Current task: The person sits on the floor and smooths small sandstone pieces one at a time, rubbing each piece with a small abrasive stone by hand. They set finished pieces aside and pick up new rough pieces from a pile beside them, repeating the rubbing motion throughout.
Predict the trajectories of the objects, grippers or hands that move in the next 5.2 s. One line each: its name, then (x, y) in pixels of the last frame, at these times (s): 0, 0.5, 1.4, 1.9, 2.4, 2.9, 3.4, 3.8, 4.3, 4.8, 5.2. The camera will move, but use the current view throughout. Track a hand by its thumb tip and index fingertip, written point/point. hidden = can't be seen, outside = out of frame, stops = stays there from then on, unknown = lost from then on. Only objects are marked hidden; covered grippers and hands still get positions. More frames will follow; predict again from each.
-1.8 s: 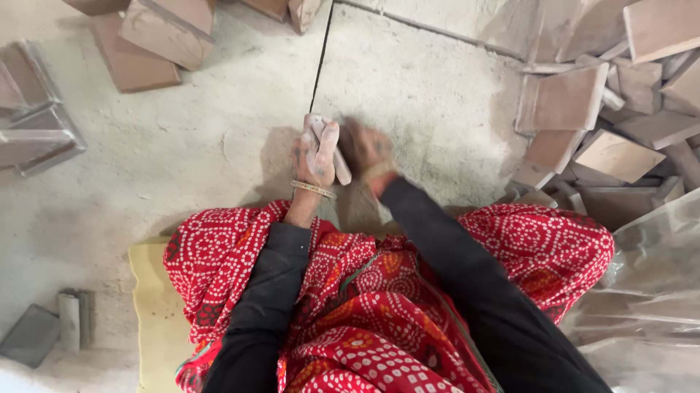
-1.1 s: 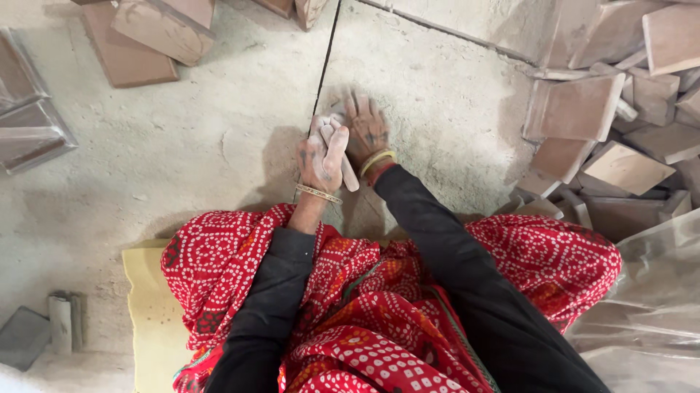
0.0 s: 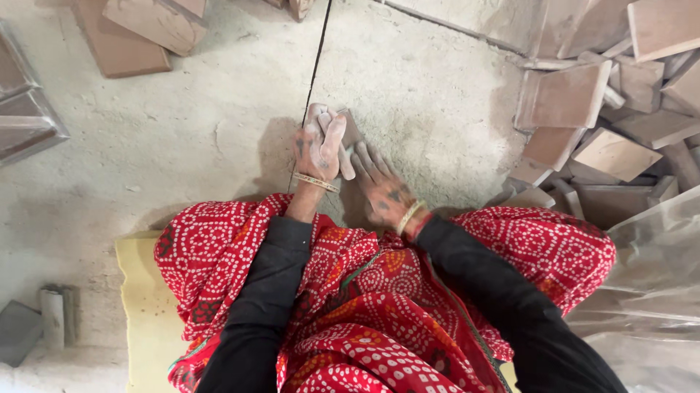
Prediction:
T-shaped brown sandstone piece: (340, 136) (336, 132) (335, 128) (330, 131) (311, 142) (321, 135) (320, 137) (323, 139) (327, 137) (325, 137) (329, 130)
small blue-grey abrasive pad: (354, 155) (355, 149) (353, 146) (345, 105) (338, 113) (356, 173) (360, 126) (355, 105) (350, 97) (351, 94) (390, 175)
left hand: (339, 117)/(336, 119) (332, 113)/(333, 110) (327, 105)/(324, 104) (325, 110)/(324, 112) (304, 125)/(283, 115) (302, 119)/(281, 108) (318, 127)/(295, 122) (322, 130)/(299, 119) (324, 125)/(300, 111) (320, 124)/(300, 107) (317, 124)/(294, 100)
right hand: (370, 202)/(354, 154) (367, 189)/(349, 157) (356, 188)/(362, 147) (353, 139)/(343, 104) (355, 140)/(341, 105) (370, 194)/(360, 172) (361, 143)/(356, 112) (358, 135)/(349, 98) (367, 127)/(342, 91) (365, 134)/(343, 102) (396, 183)/(391, 159)

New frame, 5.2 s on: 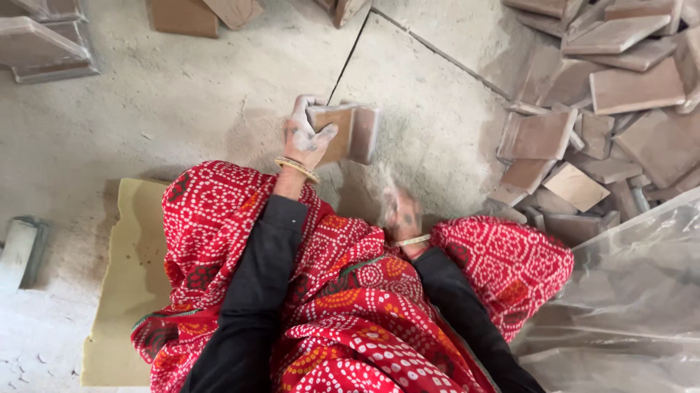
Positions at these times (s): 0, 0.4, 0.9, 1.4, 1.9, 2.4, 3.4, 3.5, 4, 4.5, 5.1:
T-shaped brown sandstone piece: (343, 133) (352, 127) (352, 128) (349, 126) (347, 126) (344, 127) (333, 126) (325, 127) (336, 133) stops
small blue-grey abrasive pad: (387, 186) (377, 161) (375, 140) (375, 148) (370, 116) (368, 114) (385, 171) (384, 168) (372, 155) (371, 155) (366, 135)
left hand: (334, 125)/(319, 100) (352, 124)/(344, 107) (361, 120)/(351, 108) (361, 118)/(350, 105) (359, 127)/(351, 116) (353, 125)/(340, 113) (332, 170)/(331, 108) (336, 132)/(301, 79) (333, 119)/(312, 106) (335, 117)/(315, 102) (334, 119)/(318, 99)
right hand: (391, 193)/(390, 172) (374, 181)/(374, 155) (379, 170)/(380, 142) (381, 168)/(377, 146) (367, 133)/(367, 110) (355, 134)/(370, 98) (386, 180)/(389, 164) (382, 179)/(385, 158) (372, 175)/(373, 151) (371, 179)/(370, 155) (372, 153)/(368, 136)

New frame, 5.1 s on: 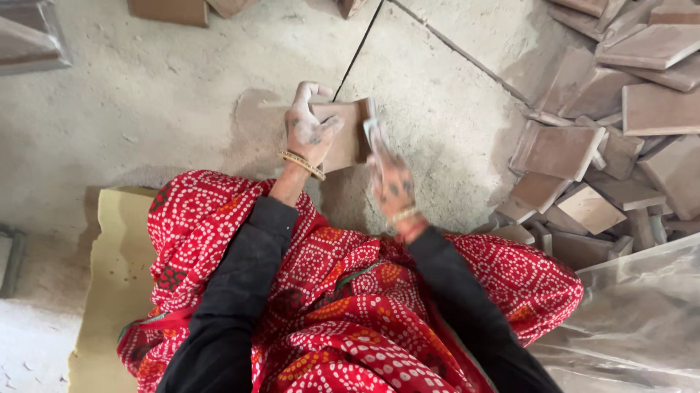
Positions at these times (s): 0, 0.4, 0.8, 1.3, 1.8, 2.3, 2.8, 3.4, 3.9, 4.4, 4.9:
T-shaped brown sandstone piece: (342, 133) (342, 135) (342, 133) (344, 131) (357, 132) (357, 134) (358, 137) stops
small blue-grey abrasive pad: (373, 135) (372, 120) (374, 155) (371, 137) (379, 117) (395, 184) (379, 160) (375, 148) (374, 125) (378, 147) (382, 184)
left hand: (338, 118)/(322, 96) (340, 118)/(325, 94) (337, 117)/(320, 91) (343, 111)/(327, 87) (362, 129)/(360, 105) (346, 119)/(337, 107) (367, 116)/(355, 109) (368, 128)/(356, 121) (371, 133)/(360, 118) (368, 130)/(368, 135) (367, 113)/(353, 119)
right hand: (378, 156)/(375, 137) (373, 150)/(375, 119) (377, 192)/(374, 163) (377, 162)/(375, 135) (380, 144)/(380, 112) (398, 206)/(403, 181) (379, 170)/(391, 156) (367, 155)/(385, 125) (368, 132)/(384, 109) (371, 158)/(393, 135) (379, 184)/(392, 171)

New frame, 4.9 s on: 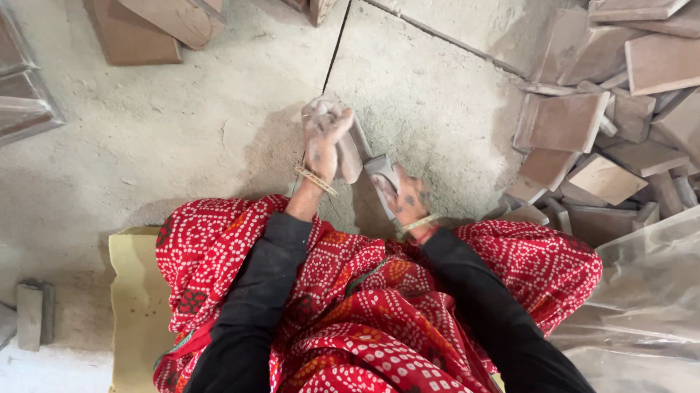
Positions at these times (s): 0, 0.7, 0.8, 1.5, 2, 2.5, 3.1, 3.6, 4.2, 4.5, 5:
T-shaped brown sandstone piece: (349, 144) (343, 149) (348, 145) (344, 146) (345, 145) (343, 140) (344, 149) (317, 149) (328, 143) stops
small blue-grey abrasive pad: (382, 181) (370, 152) (384, 190) (350, 112) (349, 108) (390, 194) (347, 109) (385, 191) (346, 100) (363, 159) (348, 89)
left hand: (351, 115)/(338, 123) (343, 139)/(333, 96) (340, 136)/(331, 95) (346, 138)/(331, 96) (347, 137)/(337, 98) (332, 127)/(317, 104) (341, 140)/(334, 102) (308, 133)/(292, 118) (334, 131)/(302, 117) (332, 122)/(293, 117) (329, 122)/(291, 118)
right hand: (378, 181)/(390, 166) (367, 154)/(365, 141) (379, 183)/(391, 169) (351, 120)/(354, 117) (347, 124)/(350, 105) (387, 188)/(391, 180) (353, 109)/(335, 91) (381, 181)/(378, 178) (350, 88)/(347, 70) (365, 153)/(358, 136) (349, 86)/(351, 60)

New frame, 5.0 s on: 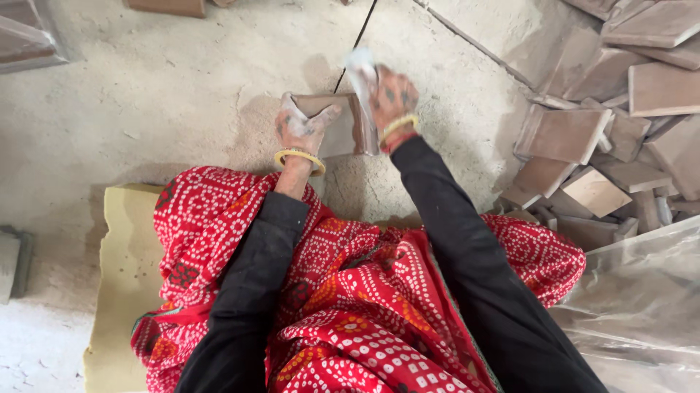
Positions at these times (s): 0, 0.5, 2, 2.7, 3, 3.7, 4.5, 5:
T-shaped brown sandstone piece: (336, 124) (366, 114) (370, 123) (378, 124) stops
small blue-grey abrasive pad: (362, 76) (406, 167) (391, 99) (405, 156) (400, 107) (411, 136) (405, 132) (397, 186)
left hand: (341, 106)/(301, 97) (353, 129)/(344, 105) (375, 136)/(365, 125) (385, 139)/(376, 125) (386, 143)/(377, 129) (389, 141)/(382, 130) (383, 143)/(374, 132) (379, 140)/(367, 131)
right hand: (364, 73)/(370, 48) (410, 157)/(409, 151) (398, 89)/(402, 86) (409, 145)/(416, 155) (399, 108)/(417, 87) (406, 123)/(414, 115) (404, 119)/(408, 102) (394, 169)/(397, 160)

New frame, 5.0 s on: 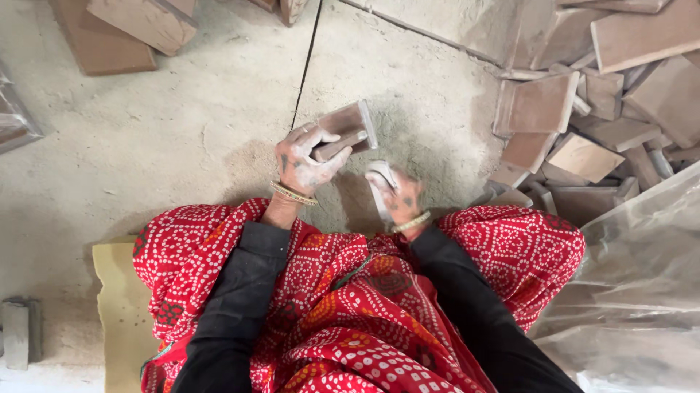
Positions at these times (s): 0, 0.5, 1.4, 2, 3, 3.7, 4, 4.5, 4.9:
T-shaped brown sandstone piece: (345, 132) (334, 137) (337, 136) (343, 129) (350, 129) (352, 132) (350, 128) (330, 129) (338, 131)
small blue-grey abrasive pad: (381, 189) (353, 103) (357, 99) (394, 178) (393, 156) (392, 130) (389, 183) (358, 172) (363, 135)
left hand: (348, 148)/(333, 142) (341, 150)/(328, 142) (341, 148)/(327, 141) (349, 145)/(333, 135) (368, 152)/(370, 133) (367, 153)/(364, 139) (360, 152)/(346, 133) (337, 171)/(328, 146) (350, 176)/(341, 142)
right hand: (373, 173)/(375, 163) (354, 88)/(356, 76) (360, 97)/(365, 73) (393, 164)/(393, 160) (389, 139)/(407, 120) (387, 120)/(387, 104) (385, 168)/(389, 152) (355, 182)/(346, 160) (374, 155)/(359, 122)

